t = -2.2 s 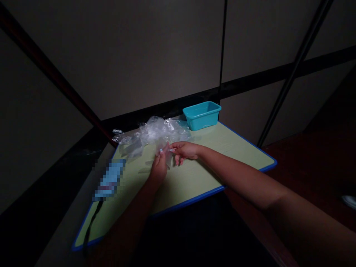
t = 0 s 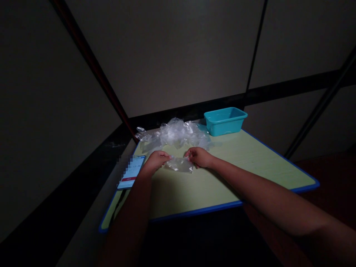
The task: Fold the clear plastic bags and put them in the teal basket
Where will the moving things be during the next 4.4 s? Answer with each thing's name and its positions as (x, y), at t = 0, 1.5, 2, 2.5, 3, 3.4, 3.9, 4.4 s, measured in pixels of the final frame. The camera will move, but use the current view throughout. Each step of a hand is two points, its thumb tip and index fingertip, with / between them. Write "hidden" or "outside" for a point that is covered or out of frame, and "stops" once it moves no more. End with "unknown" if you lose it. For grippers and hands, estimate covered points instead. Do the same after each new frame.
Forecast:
left hand: (172, 157)/(170, 159) (170, 157)/(169, 158) (165, 154)/(165, 155) (176, 158)/(176, 148) (185, 164)/(179, 153) (190, 169)/(180, 153) stops

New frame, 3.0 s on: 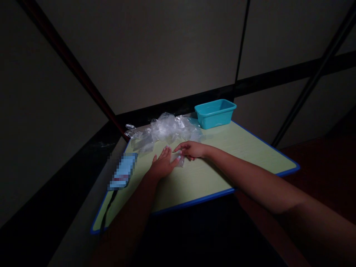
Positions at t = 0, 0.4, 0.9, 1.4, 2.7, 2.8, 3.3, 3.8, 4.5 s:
left hand: (177, 158)/(172, 149) (182, 163)/(172, 149) (183, 164)/(172, 148) stops
right hand: (180, 154)/(175, 153) (180, 154)/(176, 154) (181, 154)/(176, 152) (181, 156)/(177, 153) (184, 157)/(177, 144) stops

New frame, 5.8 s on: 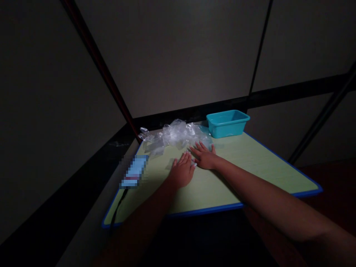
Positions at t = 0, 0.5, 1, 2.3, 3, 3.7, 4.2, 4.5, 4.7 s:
clear plastic bag: (181, 163) (183, 163) (185, 165) (186, 165) (186, 165) (184, 164) (186, 164) stops
left hand: (195, 165)/(192, 155) (197, 167)/(190, 155) (190, 165)/(182, 154) unknown

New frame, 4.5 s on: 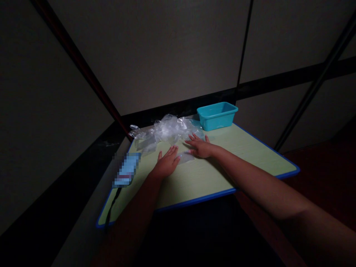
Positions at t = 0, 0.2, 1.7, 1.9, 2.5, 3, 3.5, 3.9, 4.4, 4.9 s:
left hand: (179, 157)/(179, 148) (179, 158)/(180, 149) (184, 160)/(184, 149) (192, 164)/(192, 151) (194, 164)/(188, 152) (178, 159)/(168, 151) (186, 161)/(182, 148) (189, 160)/(187, 150) (180, 157)/(173, 150) (172, 155)/(160, 151)
right hand: (189, 153)/(184, 141) (189, 156)/(182, 145) (194, 160)/(186, 150) (194, 160)/(188, 152) (194, 160)/(187, 150) (193, 160)/(186, 149) (194, 160)/(186, 150) (193, 162)/(187, 150) (192, 162)/(187, 149) (191, 159)/(187, 150)

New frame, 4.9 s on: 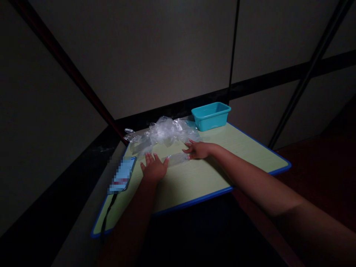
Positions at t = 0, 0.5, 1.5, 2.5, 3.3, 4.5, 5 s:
left hand: (168, 157)/(156, 154) (173, 159)/(168, 151) (190, 161)/(185, 151) (184, 160)/(177, 150) (187, 161)/(179, 152) (171, 160)/(163, 153) (187, 160)/(184, 152)

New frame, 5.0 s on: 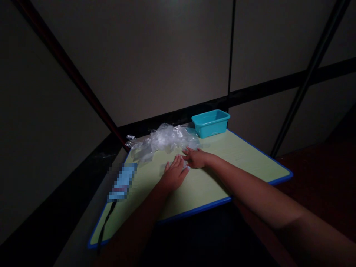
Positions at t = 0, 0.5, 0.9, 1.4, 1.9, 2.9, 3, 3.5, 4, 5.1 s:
left hand: (187, 167)/(184, 159) (184, 167)/(180, 158) (181, 167)/(176, 158) (174, 165)/(164, 158) (187, 172)/(185, 160) (181, 166)/(173, 154) (184, 167)/(177, 154) (182, 168)/(177, 159) (170, 162)/(162, 155) (138, 153)/(158, 145)

